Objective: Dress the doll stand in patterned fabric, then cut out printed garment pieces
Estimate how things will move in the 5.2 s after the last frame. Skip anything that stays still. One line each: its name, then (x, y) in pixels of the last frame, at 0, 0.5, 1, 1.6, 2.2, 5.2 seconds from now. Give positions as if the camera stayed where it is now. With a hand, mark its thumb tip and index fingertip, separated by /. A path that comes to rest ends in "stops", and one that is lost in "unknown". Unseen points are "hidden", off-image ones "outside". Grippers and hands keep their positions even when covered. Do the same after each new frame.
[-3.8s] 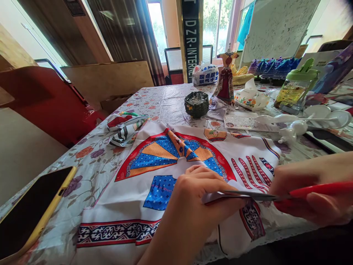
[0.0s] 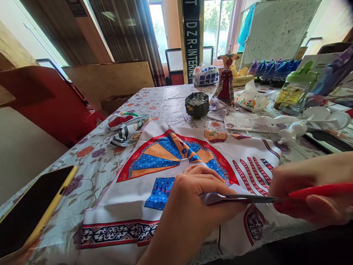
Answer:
right hand: (320, 225)/(301, 212) (327, 228)/(298, 211) (329, 232)/(300, 211) (319, 224)/(313, 218) (330, 229)/(299, 213) unknown

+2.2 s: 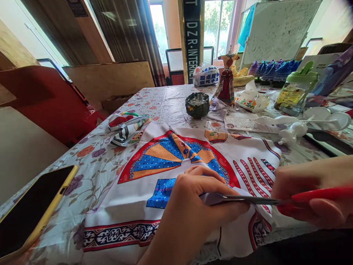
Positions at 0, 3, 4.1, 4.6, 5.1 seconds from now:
red-handled scissors: (287, 202) hidden (292, 201) (295, 204) (299, 206)

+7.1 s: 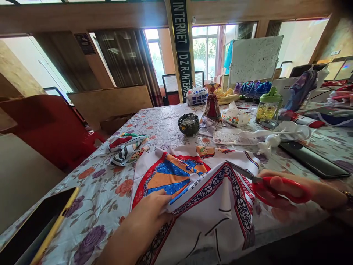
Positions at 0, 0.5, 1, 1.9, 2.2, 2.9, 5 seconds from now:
red-handled scissors: hidden hidden (270, 200) (268, 219) (270, 222) (270, 226) (265, 227)
white fabric printed with garment pieces: (196, 191) (204, 176) (207, 186) (208, 176) (208, 177) (207, 177) (213, 180)
left hand: (169, 213)/(177, 210) (155, 168)/(166, 155) (214, 190)/(210, 173) (225, 202)/(225, 196) (225, 205)/(224, 204) (234, 217)/(227, 206) (238, 222)/(230, 214)

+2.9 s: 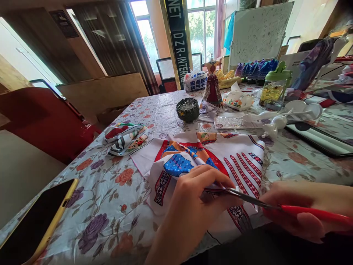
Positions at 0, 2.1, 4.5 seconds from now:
left hand: (242, 202)/(233, 192) (245, 207)/(237, 199) (246, 203)/(234, 195)
right hand: (295, 235)/(270, 226) (290, 235)/(281, 233) (294, 236)/(279, 223)

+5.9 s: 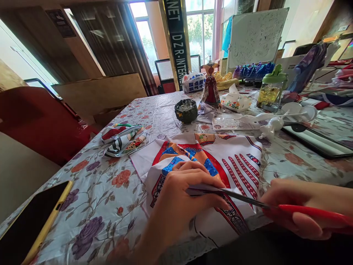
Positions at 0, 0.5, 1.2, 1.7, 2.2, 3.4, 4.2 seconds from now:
red-handled scissors: (274, 208) (277, 209) (278, 213) stops
left hand: (231, 204)/(228, 190) (224, 189)/(226, 192) (236, 204)/(233, 200) (241, 207)/(237, 204) (242, 210)/(239, 208) (232, 207)/(227, 193) (219, 191)/(229, 196)
right hand: (287, 236)/(301, 233) (292, 236)/(276, 232) (296, 239)/(268, 227) (292, 237)/(271, 228) (288, 232)/(285, 235) (292, 234)/(285, 228) (298, 239)/(304, 240)

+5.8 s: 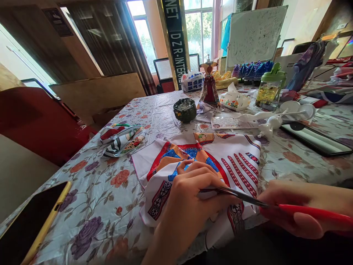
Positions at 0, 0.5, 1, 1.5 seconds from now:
right hand: (287, 233)/(268, 223) (292, 239)/(298, 233) (289, 238)/(302, 235) (287, 236)/(278, 228)

